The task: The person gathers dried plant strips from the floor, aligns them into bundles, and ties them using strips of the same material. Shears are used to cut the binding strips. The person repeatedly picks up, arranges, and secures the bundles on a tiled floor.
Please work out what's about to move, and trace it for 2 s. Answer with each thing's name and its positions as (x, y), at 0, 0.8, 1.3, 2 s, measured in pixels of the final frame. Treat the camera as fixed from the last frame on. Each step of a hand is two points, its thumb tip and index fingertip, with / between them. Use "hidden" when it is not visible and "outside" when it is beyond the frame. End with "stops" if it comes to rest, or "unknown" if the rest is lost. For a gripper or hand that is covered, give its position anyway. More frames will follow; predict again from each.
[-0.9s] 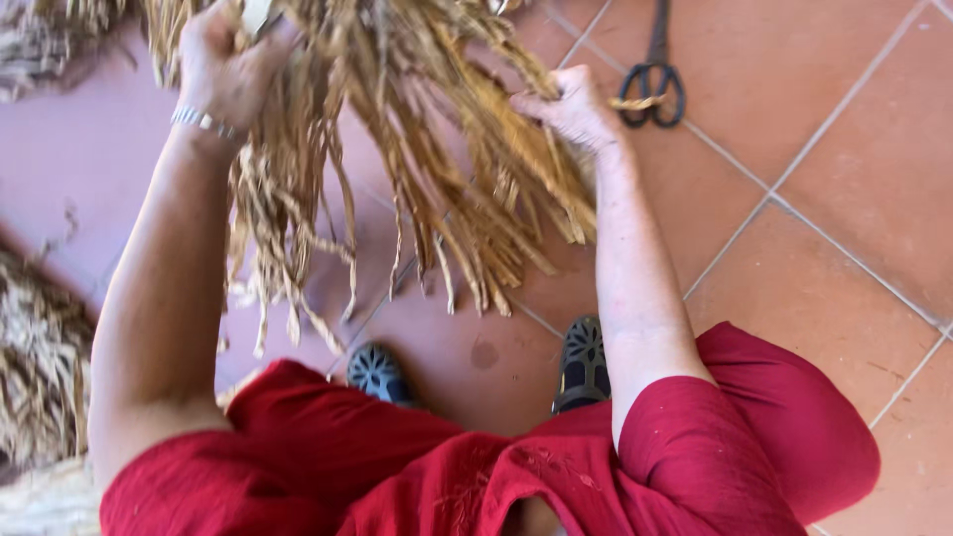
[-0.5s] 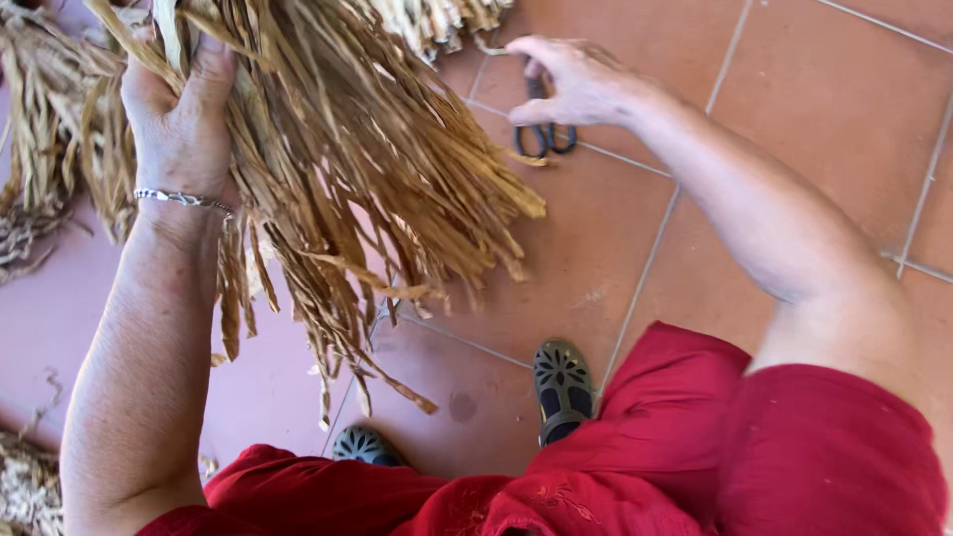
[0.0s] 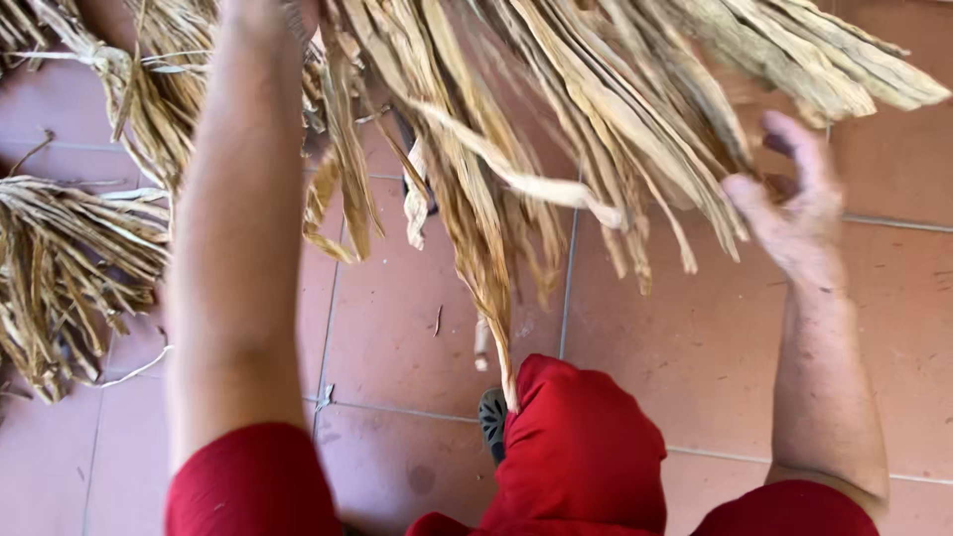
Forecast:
bundle of dried tan plant strips: (499, 82) (550, 39) stops
left hand: outside (361, 287)/(353, 281) (345, 332)/(335, 325) outside
right hand: (715, 177)/(758, 116) (606, 127)/(595, 92) (412, 240)/(405, 223) (294, 341)/(286, 336)

